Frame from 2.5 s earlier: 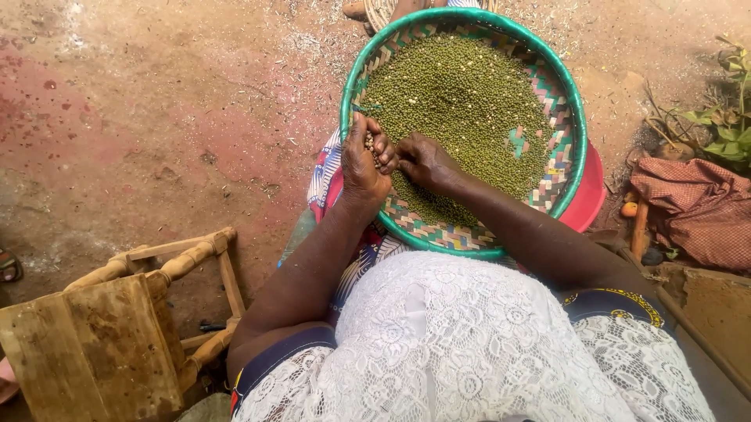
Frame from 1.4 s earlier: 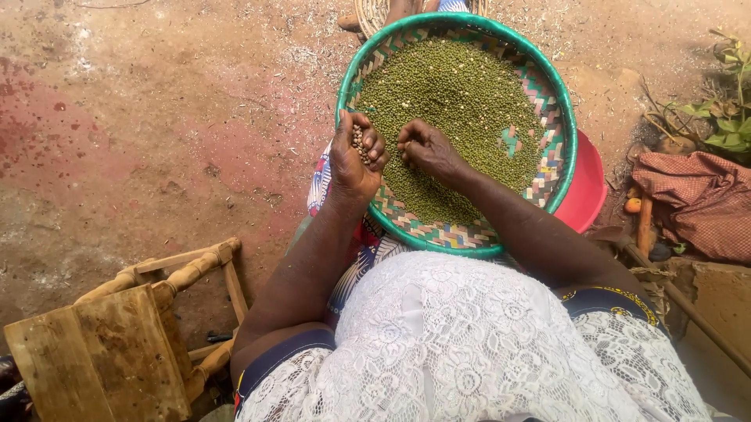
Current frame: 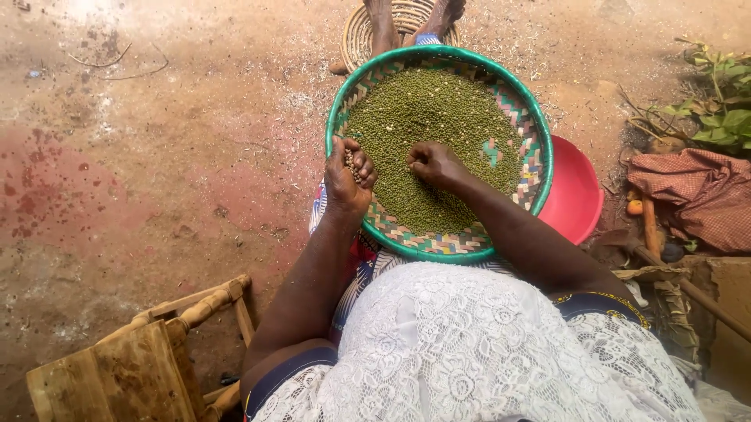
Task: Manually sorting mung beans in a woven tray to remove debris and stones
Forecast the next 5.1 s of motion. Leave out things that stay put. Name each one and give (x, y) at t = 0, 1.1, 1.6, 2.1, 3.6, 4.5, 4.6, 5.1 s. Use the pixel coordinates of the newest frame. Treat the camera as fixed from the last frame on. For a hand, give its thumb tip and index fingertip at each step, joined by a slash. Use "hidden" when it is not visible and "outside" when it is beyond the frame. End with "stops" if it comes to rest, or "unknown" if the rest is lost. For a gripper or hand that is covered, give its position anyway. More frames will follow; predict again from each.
right hand: (413, 168)/(409, 165) (419, 148)/(419, 146) (419, 153)/(417, 149) (408, 173)/(405, 168) (400, 173)/(395, 168) (412, 158)/(405, 154) (403, 172)/(401, 170) (404, 176)/(406, 175)

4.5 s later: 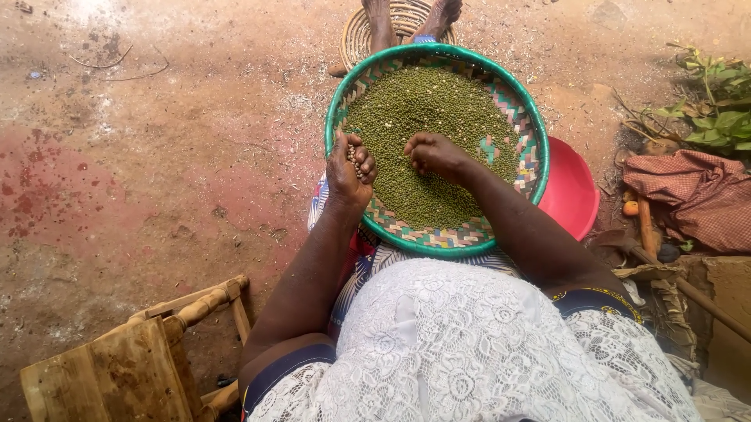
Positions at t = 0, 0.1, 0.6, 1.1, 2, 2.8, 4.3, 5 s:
handful of pale seeds and debris: (354, 161) (354, 161) (357, 162) (386, 172) (379, 185) (368, 182) (363, 174) (367, 173)
left hand: (331, 132)/(353, 141) (331, 132)/(354, 141) (334, 133)/(357, 141) (378, 145)/(394, 152) (373, 152)/(386, 159) (361, 153)/(375, 158) (343, 151)/(371, 147) (351, 147)/(372, 148)
right hand: (415, 155)/(408, 152) (406, 170)/(404, 168) (407, 174)/(409, 173) (440, 115)/(424, 120) (429, 184)/(433, 166) (447, 163)/(440, 161) (431, 165)/(435, 160) (415, 181)/(413, 175)

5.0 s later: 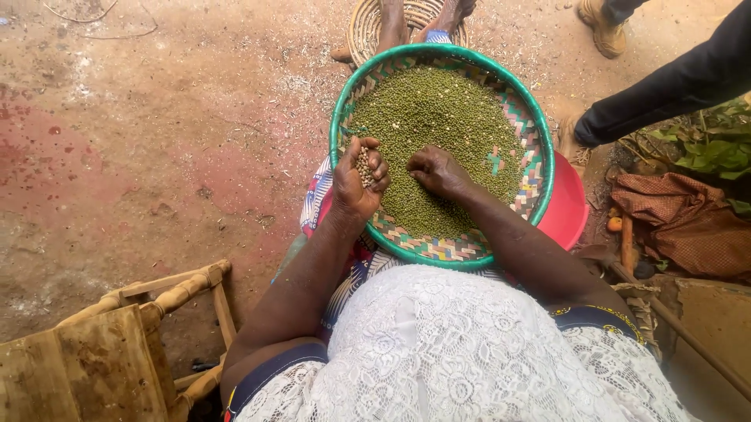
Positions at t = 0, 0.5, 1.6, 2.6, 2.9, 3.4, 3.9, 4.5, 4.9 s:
right hand: (412, 177)/(410, 171) (419, 152)/(418, 147) (396, 138)/(396, 128) (428, 102)/(396, 118) (417, 146)/(416, 140) (414, 142)/(420, 141) (418, 209)/(404, 204) (404, 154)/(408, 152) (399, 165)/(405, 161)

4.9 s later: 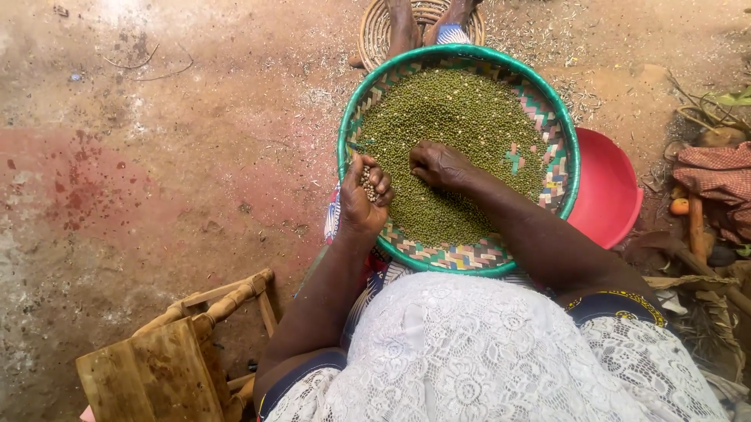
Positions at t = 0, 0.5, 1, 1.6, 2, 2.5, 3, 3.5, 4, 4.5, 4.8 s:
handful of pale seeds and debris: (368, 184) (355, 181) (357, 184) (351, 183) (350, 183) (345, 181) stops
left hand: (350, 158)/(367, 163) (337, 156)/(354, 160) (339, 159)/(355, 163) (331, 161)/(348, 162) (332, 160)/(346, 163) (326, 159)/(343, 161) stops
right hand: (414, 174)/(419, 169) (421, 151)/(413, 144) (404, 155)/(405, 151) (414, 146)/(406, 135) (383, 167)/(377, 159) (386, 161)/(383, 157) (381, 161)/(384, 159) (387, 158)/(383, 153) (384, 162)/(384, 160) (385, 176)/(383, 170) (388, 167)/(391, 166)

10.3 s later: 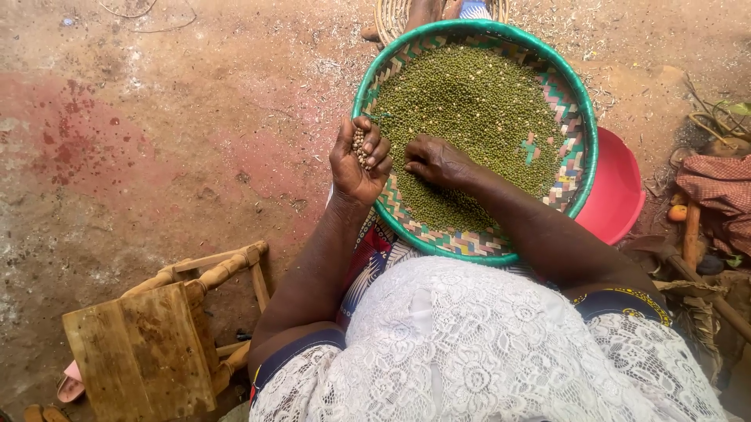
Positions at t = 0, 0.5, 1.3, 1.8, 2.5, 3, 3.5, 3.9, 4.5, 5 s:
handful of pale seeds and debris: (360, 149) (363, 149) (361, 149) (362, 147) (362, 149) (363, 148) (367, 149) (378, 149) (395, 159) (382, 165)
left hand: (341, 121)/(363, 125) (343, 122)/(364, 128) (343, 120)/(364, 126) (343, 121)/(365, 125) (343, 122)/(363, 125) (344, 121)/(365, 126) (348, 123)/(369, 127) (346, 125)/(381, 103) (368, 133)/(403, 120) (360, 137)/(384, 138)
right hand: (407, 169)/(412, 163) (395, 165)/(391, 156) (412, 138)/(410, 133) (400, 150)/(402, 146) (435, 189)/(436, 183) (435, 166)/(440, 165) (410, 139)/(409, 132) (423, 126)/(428, 125) (459, 101)/(423, 101) (396, 186)/(383, 161)

